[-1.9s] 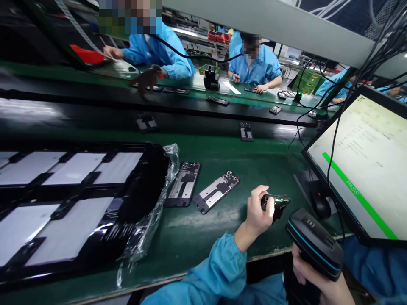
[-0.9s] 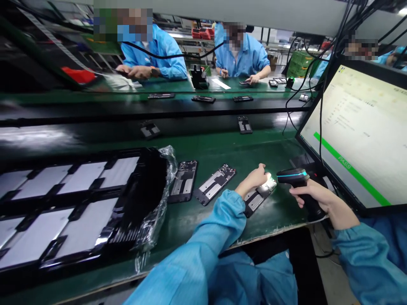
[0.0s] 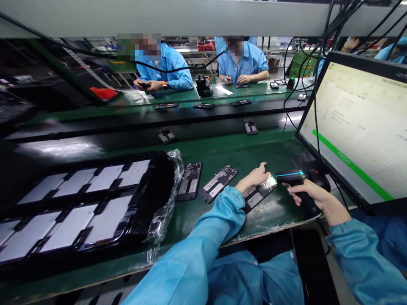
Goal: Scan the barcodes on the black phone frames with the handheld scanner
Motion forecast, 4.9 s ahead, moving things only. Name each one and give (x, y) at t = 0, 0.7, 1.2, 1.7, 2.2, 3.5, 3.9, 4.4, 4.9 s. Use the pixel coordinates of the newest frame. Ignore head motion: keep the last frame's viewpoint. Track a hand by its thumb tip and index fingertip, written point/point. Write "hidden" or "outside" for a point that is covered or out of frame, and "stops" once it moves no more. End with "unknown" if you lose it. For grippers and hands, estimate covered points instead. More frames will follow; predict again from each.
black handheld barcode scanner: (296, 184) (299, 185) (298, 183) (290, 177) (292, 180) (283, 172) (273, 169) (272, 168) (274, 172)
black phone frame: (259, 193) (260, 191) (266, 184) (257, 188) stops
left hand: (269, 174)/(266, 163) (269, 174)/(267, 163) (276, 187)/(274, 169) (275, 190)/(271, 175) stops
right hand: (288, 189)/(286, 186) (290, 190)/(289, 187) (288, 187)/(288, 187) (280, 181)/(285, 184) (281, 183)/(288, 187) (273, 176)/(280, 181) (265, 176)/(272, 178) (264, 175)/(270, 177) (267, 179)/(272, 182)

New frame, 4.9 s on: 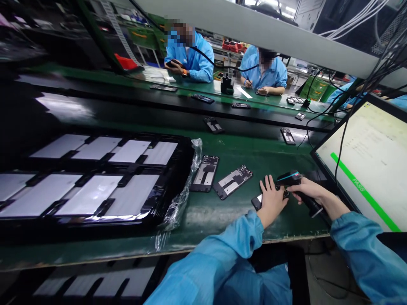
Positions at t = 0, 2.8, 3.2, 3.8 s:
black phone frame: (267, 197) (281, 198) (281, 198) (282, 203)
left hand: (288, 200)/(283, 183) (249, 188)/(253, 180) (102, 179)/(105, 172) (284, 197)/(285, 193)

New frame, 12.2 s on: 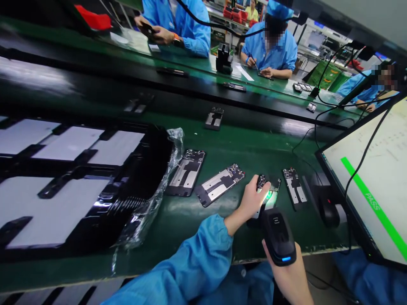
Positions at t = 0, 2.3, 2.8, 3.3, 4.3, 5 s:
black handheld barcode scanner: (278, 236) hidden hidden hidden (274, 207) (269, 208)
black phone frame: (266, 195) (265, 194) (267, 193) (253, 217) (252, 227) (252, 227)
left hand: (269, 184)/(266, 186) (259, 186)/(256, 193) (260, 183)/(254, 180) (264, 196)/(265, 184) (135, 117)/(133, 112) (240, 171)/(241, 162)

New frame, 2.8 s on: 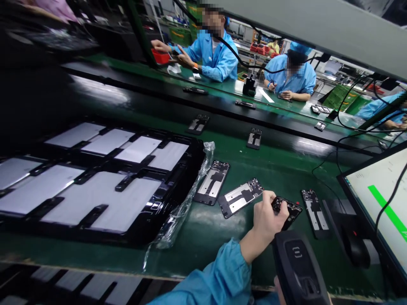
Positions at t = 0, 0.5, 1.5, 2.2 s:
black phone frame: (287, 213) (270, 238) (270, 248) (270, 248)
left hand: (281, 201)/(274, 197) (282, 216)/(283, 204) (186, 134)/(185, 130) (261, 187)/(261, 178)

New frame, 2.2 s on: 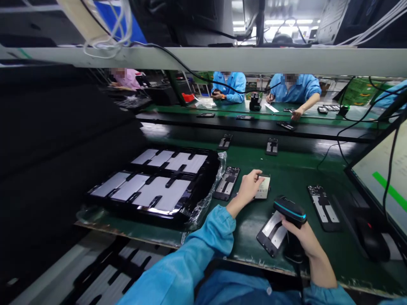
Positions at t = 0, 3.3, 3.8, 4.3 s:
black handheld barcode scanner: (291, 217) hidden (300, 233) (296, 241)
black phone frame: (272, 146) (296, 152) (278, 182) (266, 199)
left hand: (264, 181)/(265, 175) (293, 150)/(296, 151) (272, 173)/(290, 179) (282, 190)/(282, 188)

